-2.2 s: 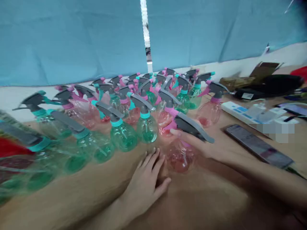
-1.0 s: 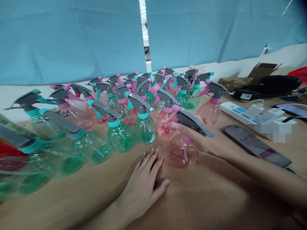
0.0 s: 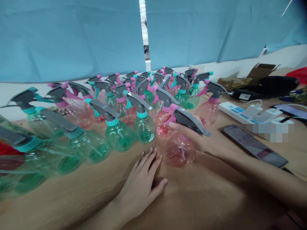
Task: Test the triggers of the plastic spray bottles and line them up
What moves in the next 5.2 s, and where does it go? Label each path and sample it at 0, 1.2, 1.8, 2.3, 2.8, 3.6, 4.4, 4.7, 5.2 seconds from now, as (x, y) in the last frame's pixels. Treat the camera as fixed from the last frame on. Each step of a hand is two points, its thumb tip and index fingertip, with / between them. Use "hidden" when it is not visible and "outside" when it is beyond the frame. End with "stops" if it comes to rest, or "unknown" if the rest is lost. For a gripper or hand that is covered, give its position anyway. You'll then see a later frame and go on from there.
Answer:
left hand: (165, 180)/(162, 157) (165, 179)/(163, 158) (165, 179)/(162, 157) (165, 180)/(162, 158) (165, 179)/(163, 157) (165, 180)/(162, 158) (165, 180)/(163, 158) (164, 179)/(162, 155) (161, 173)/(159, 152)
right hand: (171, 129)/(169, 127) (170, 129)/(168, 127) (173, 126)/(178, 128) (169, 131)/(164, 123) (170, 131)/(161, 120) (178, 155)/(171, 133) (169, 131)/(165, 128) (171, 129)/(180, 131) (173, 128)/(176, 130)

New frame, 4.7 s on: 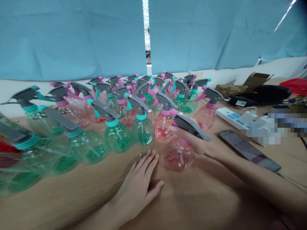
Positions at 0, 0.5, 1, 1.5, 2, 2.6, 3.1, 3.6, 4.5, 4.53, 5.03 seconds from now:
pink spray bottle: (179, 145) (181, 147) (182, 146) (187, 152) (195, 150) (190, 122) (185, 115) (187, 113) stops
pink spray bottle: (207, 112) (207, 112) (207, 112) (207, 112) (207, 112) (207, 112) (207, 112) (207, 112) (214, 121) (214, 123) (199, 152)
left hand: (161, 182)/(159, 157) (159, 176)/(157, 155) (158, 175)/(156, 159) (156, 174)/(155, 163) (157, 172)/(156, 162) (177, 165)/(179, 151) (182, 164)/(185, 150) (192, 157)/(195, 146) (203, 146)/(200, 137) (203, 146)/(199, 136) (202, 169)/(191, 139)
right hand: (170, 131)/(178, 134) (171, 131)/(174, 133) (174, 135)/(169, 123) (179, 144)/(173, 123) (191, 156)/(190, 131) (187, 121)/(194, 118) (182, 113)/(186, 109) (215, 119)/(213, 116) (207, 126)/(213, 115) (208, 127)/(213, 116) (199, 158)/(196, 137)

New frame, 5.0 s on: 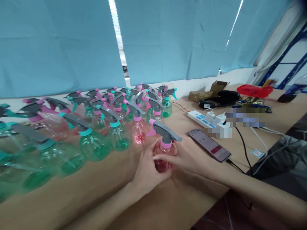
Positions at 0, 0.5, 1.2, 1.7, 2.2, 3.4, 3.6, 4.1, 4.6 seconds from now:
pink spray bottle: (164, 151) (136, 173) (119, 164) (121, 161) (123, 159) stops
left hand: (169, 167)/(159, 141) (148, 194)/(139, 161) (131, 194)/(125, 168) (130, 192)/(126, 168) (125, 194)/(126, 173) stops
right hand: (157, 156)/(158, 139) (113, 172)/(113, 157) (109, 152)/(117, 152) (112, 147)/(125, 151) (115, 147)/(114, 143) (115, 151)/(113, 142) (116, 151)/(113, 141) (116, 149)/(115, 145) unknown

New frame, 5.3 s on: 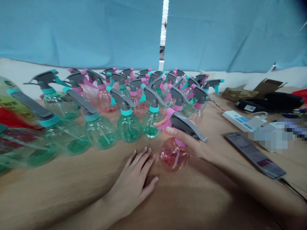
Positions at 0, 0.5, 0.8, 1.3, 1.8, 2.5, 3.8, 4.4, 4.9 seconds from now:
right hand: (166, 131)/(166, 132) (167, 133)/(162, 127) (166, 133)/(162, 127) (167, 133)/(161, 126) (166, 133)/(162, 127) (165, 132)/(163, 130) (167, 132)/(163, 127) (167, 132)/(163, 126) (167, 132)/(162, 124)

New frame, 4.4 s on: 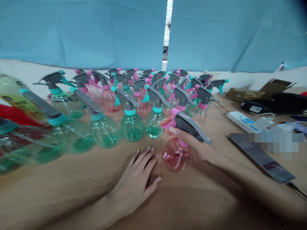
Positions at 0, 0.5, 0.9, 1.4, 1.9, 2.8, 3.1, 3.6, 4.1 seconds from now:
right hand: (171, 132)/(166, 126) (170, 132)/(165, 124) (170, 131)/(166, 124) (169, 130)/(172, 134) (171, 130)/(173, 135) (170, 132)/(164, 122) (171, 132)/(165, 123) (171, 132)/(165, 122) (170, 131)/(168, 131)

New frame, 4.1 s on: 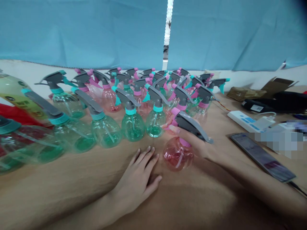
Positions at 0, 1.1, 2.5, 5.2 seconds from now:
pink spray bottle: (179, 145) hidden (250, 104) hidden
left hand: (160, 177)/(160, 158) (159, 174)/(159, 154) (212, 158)/(211, 145) (7, 162)/outside
right hand: (171, 130)/(169, 130) (171, 145)/(172, 134) (221, 110)/(220, 108) outside/(2, 196)

